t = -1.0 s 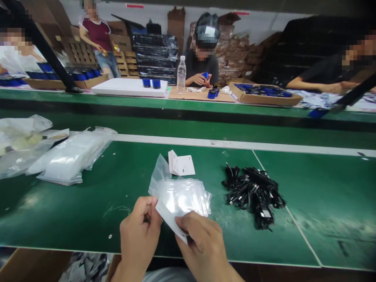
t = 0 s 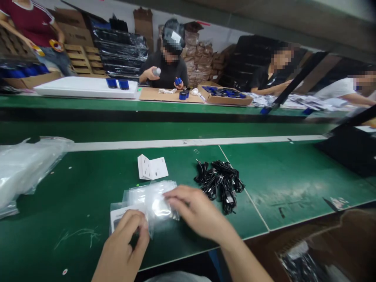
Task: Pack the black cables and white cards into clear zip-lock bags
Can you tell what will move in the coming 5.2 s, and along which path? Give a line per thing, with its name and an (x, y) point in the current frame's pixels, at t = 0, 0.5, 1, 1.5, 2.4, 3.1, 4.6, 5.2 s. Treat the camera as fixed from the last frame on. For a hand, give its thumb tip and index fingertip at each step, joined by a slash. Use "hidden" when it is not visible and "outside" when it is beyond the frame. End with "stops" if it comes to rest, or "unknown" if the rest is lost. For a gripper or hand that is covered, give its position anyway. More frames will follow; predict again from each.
clear zip-lock bag: (129, 219) (131, 217) (131, 220) (137, 213) (139, 233) (148, 234) (150, 245) (149, 258)
white printed card: (121, 219) (123, 214) (123, 219) (135, 210) (135, 238) (151, 238) (152, 253) (152, 265)
coiled black cable: hidden (206, 162) (154, 219) (161, 229) (135, 238) (141, 238) (142, 249) (140, 262)
left hand: (147, 223)/(147, 229) (147, 215)/(145, 230) (146, 217)/(148, 224) (145, 233)/(150, 235) (150, 241)/(142, 215) (132, 216)/(136, 219) (139, 223)/(143, 230) (140, 230)/(144, 241)
right hand: (173, 201)/(160, 198) (210, 163)/(204, 163) (154, 222)/(147, 232) (160, 248)/(145, 246) (155, 232)/(158, 218) (162, 213)/(164, 221) (156, 221)/(156, 232) (150, 232)/(148, 242)

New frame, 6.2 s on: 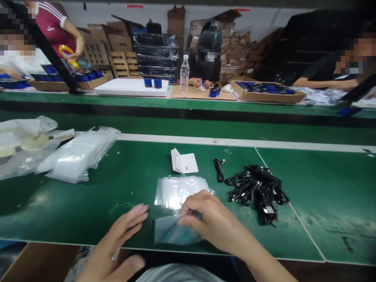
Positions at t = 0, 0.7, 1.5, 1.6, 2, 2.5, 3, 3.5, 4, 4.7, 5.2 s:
clear zip-lock bag: (175, 230) (181, 219) (167, 205) (166, 209) (169, 202) (168, 199) (168, 200) (163, 186) (157, 182) (178, 194) (163, 203)
white printed card: hidden hidden hidden hidden hidden (183, 160) (182, 161) (176, 214) (170, 220) (186, 206) (165, 204)
left hand: (152, 238)/(152, 223) (178, 223)/(178, 211) (177, 215)/(171, 234) (180, 211)/(178, 227) (173, 210)/(171, 226) (173, 206)/(172, 220) (174, 206)/(172, 222) (157, 191)/(161, 202) (148, 190)/(153, 199) (180, 215)/(183, 219) (176, 222)/(183, 231)
right hand: (179, 219)/(182, 223) (179, 213)/(186, 216) (183, 222)/(174, 212) (184, 221)/(174, 214) (190, 202)/(187, 208) (179, 153)/(181, 155) (177, 154)/(180, 158) (185, 213)/(185, 228) (170, 233)/(170, 239) (191, 221)/(188, 232) (179, 213)/(176, 222)

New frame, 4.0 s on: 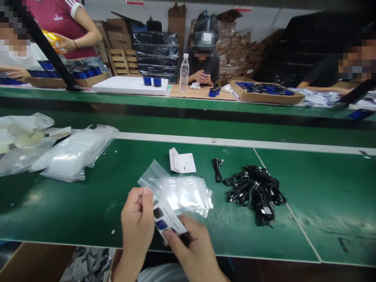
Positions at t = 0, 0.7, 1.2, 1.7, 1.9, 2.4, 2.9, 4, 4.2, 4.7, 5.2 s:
clear zip-lock bag: (155, 182) (177, 194) (162, 203) (163, 193) (163, 193) (165, 196) (166, 201) (179, 228) (180, 231) (183, 227) (184, 217)
white printed card: (168, 220) (184, 206) (164, 204) (161, 195) (161, 195) (162, 196) (162, 200) (173, 232) (178, 242) (185, 232) (185, 226)
coiled black cable: (217, 169) (217, 169) (217, 169) (220, 168) (210, 178) (189, 210) (189, 218) (179, 227) (176, 228) (181, 224) (183, 215)
left hand: (147, 190)/(151, 199) (179, 216)/(182, 220) (175, 222)/(181, 232) (177, 202)/(176, 214) (176, 202)/(176, 213) (176, 209)/(180, 213) (177, 219)/(183, 222) (182, 233)/(179, 213) (181, 224)/(180, 221) (173, 208)/(173, 218) (173, 200)/(177, 210)
right hand: (168, 233)/(168, 240) (189, 221)/(186, 233) (177, 214)/(174, 222) (224, 169)/(216, 169) (209, 180)/(205, 182) (189, 212)/(190, 232) (194, 239)/(179, 227) (190, 226)/(187, 232) (192, 215)/(186, 209) (196, 209)/(199, 220) (187, 205)/(188, 216)

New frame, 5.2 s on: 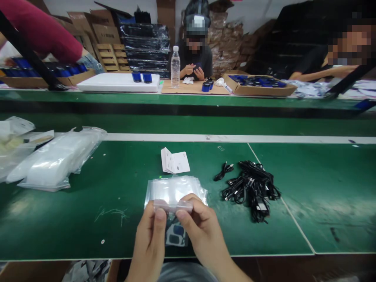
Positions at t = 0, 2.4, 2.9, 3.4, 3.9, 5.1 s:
clear zip-lock bag: (175, 223) (152, 226) hidden hidden hidden hidden
clear zip-lock bag: hidden hidden (163, 217) (170, 218) (156, 208) (158, 201)
right hand: (178, 211)/(179, 222) (172, 229)/(162, 223) (180, 213)/(186, 222) (165, 213)/(167, 220) (176, 221)/(167, 210) (160, 155)/(169, 149)

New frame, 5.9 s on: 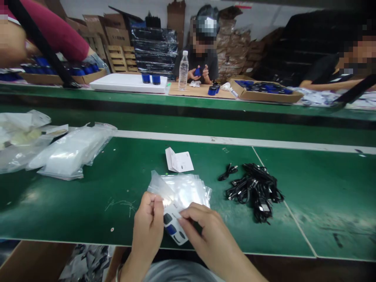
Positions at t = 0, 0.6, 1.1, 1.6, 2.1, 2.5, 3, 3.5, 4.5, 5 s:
clear zip-lock bag: (160, 190) (152, 181) (166, 188) (167, 194) (167, 191) (168, 190) (169, 192) (171, 194) (168, 209) (175, 213)
white printed card: (175, 224) (174, 221) (177, 201) (165, 194) (164, 190) (166, 189) (166, 190) (167, 191) hidden hidden
coiled black cable: (228, 172) (228, 172) (228, 172) (228, 172) (221, 167) (192, 197) (191, 202) (177, 195) (159, 219) (165, 220)
left hand: (159, 195)/(160, 205) (153, 196)/(153, 202) (174, 209)/(175, 214) (179, 215)/(183, 222) (181, 196)/(182, 207) (181, 198)/(183, 202) (181, 210)/(186, 216) (180, 211)/(185, 220) (182, 231)/(176, 207) unknown
right hand: (185, 219)/(180, 225) (184, 224)/(175, 225) (183, 212)/(180, 225) (180, 204)/(176, 208) (227, 170)/(223, 174) (194, 204)/(193, 219) (192, 221)/(184, 218) (186, 202)/(184, 216) unknown

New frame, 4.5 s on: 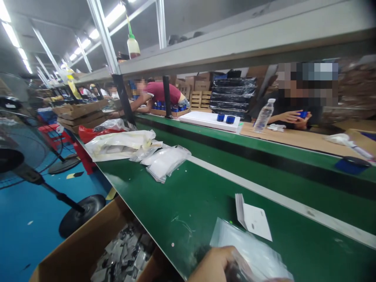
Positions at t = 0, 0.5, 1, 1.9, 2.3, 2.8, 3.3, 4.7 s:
clear zip-lock bag: (240, 268) (252, 281) outside outside outside outside outside outside
coiled black cable: (235, 272) (246, 281) outside outside outside outside outside hidden

